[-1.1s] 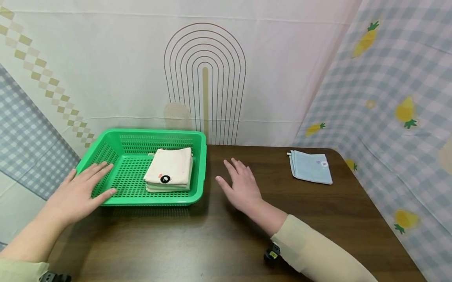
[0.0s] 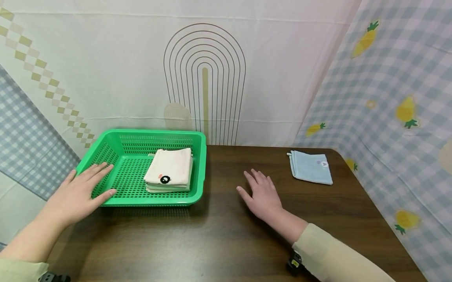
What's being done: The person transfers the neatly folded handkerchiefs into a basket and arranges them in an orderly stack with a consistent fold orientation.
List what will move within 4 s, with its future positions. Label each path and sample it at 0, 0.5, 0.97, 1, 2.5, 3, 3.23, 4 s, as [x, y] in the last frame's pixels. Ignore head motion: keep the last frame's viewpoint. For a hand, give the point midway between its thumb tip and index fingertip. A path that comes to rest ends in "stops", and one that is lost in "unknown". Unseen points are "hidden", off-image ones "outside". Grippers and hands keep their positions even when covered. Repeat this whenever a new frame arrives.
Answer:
right hand: [243, 179] [249, 183] [257, 183] [258, 183] [285, 171] [295, 168] [301, 167] [315, 165]

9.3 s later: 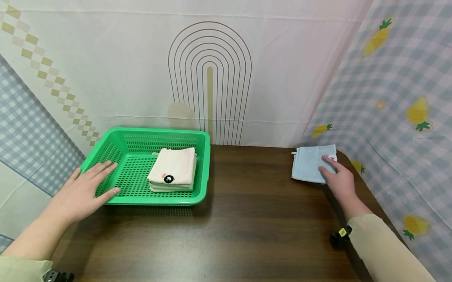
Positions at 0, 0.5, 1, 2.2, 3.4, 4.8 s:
light blue folded handkerchief: [314, 164] [309, 162] [304, 162] [287, 162] [266, 161] [238, 155]
right hand: [322, 160] [319, 158] [314, 158] [296, 160] [277, 158] [249, 153]

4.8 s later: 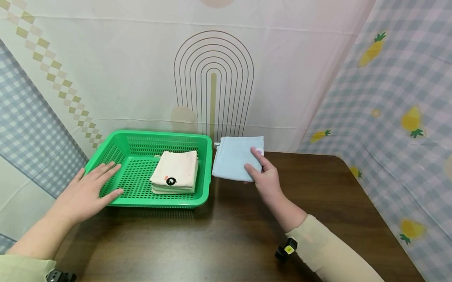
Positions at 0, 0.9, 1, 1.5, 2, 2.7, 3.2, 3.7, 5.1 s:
light blue folded handkerchief: [239, 158] [220, 158] [218, 158] [208, 157] [197, 157] [186, 156] [177, 154] [172, 155] [171, 163]
right hand: [250, 157] [229, 157] [228, 157] [217, 156] [205, 156] [192, 155] [183, 153] [177, 154] [181, 162]

